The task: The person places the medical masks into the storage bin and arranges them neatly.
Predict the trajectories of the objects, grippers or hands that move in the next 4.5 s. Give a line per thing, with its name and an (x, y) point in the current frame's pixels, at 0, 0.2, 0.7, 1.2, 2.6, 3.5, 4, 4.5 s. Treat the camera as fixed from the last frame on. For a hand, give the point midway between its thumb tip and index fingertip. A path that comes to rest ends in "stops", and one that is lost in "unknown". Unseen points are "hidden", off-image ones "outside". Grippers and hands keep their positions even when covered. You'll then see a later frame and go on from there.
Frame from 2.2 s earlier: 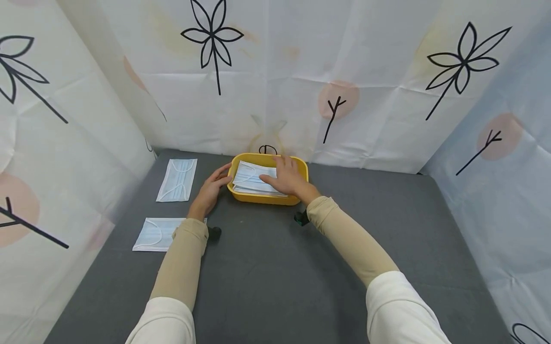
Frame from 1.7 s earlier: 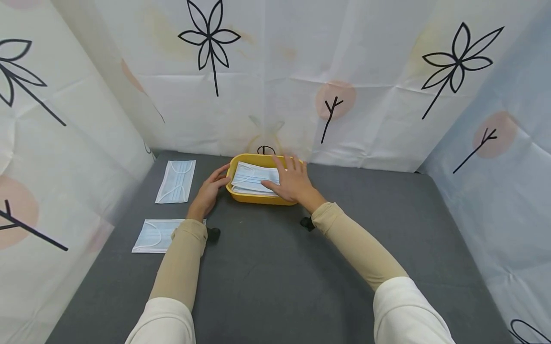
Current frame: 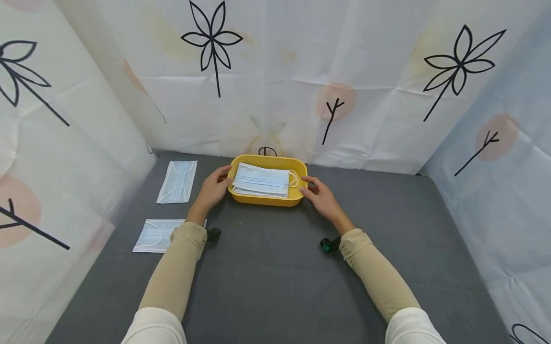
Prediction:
left hand: (229, 172) (229, 170) (220, 164) (206, 169) (171, 184) (167, 186) (165, 189) (159, 186)

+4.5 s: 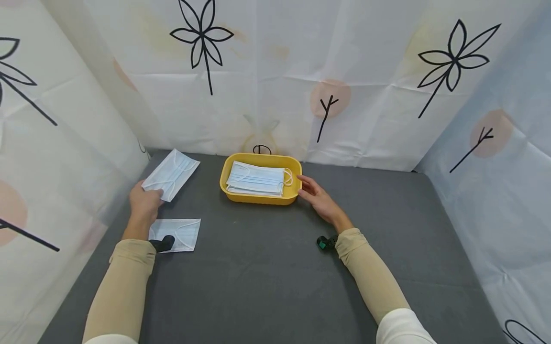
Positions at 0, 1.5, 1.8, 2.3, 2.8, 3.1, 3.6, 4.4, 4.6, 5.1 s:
light blue medical mask: (170, 175) (201, 158) (212, 158) (222, 159) (235, 160) (243, 160) (251, 167) (258, 172) stops
left hand: (151, 186) (174, 159) (185, 158) (196, 156) (210, 153) (217, 153) (227, 156) (234, 159) (233, 160) (236, 157)

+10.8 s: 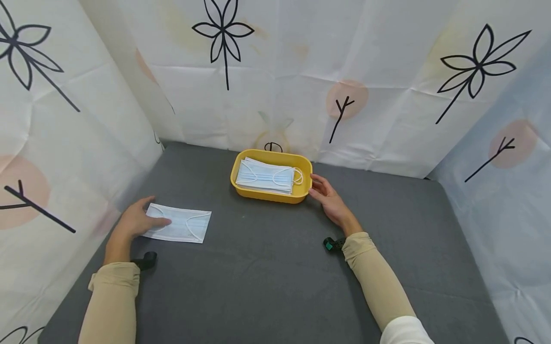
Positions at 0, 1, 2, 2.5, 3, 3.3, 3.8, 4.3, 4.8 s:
light blue medical mask: (176, 224) (180, 215) (192, 184) (206, 174) (225, 163) (239, 160) (253, 160) (265, 161) (269, 165)
left hand: (158, 209) (162, 205) (170, 177) (180, 167) (198, 157) (212, 154) (229, 151) (241, 151) (248, 154)

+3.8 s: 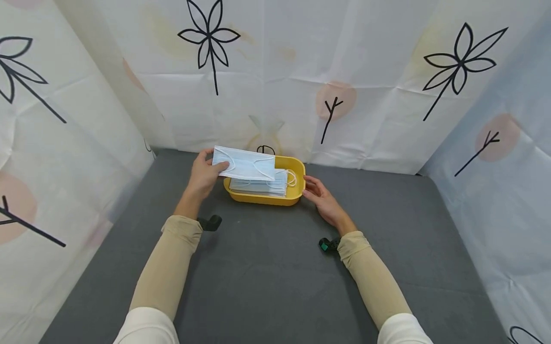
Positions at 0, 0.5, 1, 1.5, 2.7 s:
light blue medical mask: (244, 163) (255, 164) (260, 168) (263, 172) (260, 176)
left hand: (220, 156) (233, 155) (240, 158) (242, 159) (236, 159)

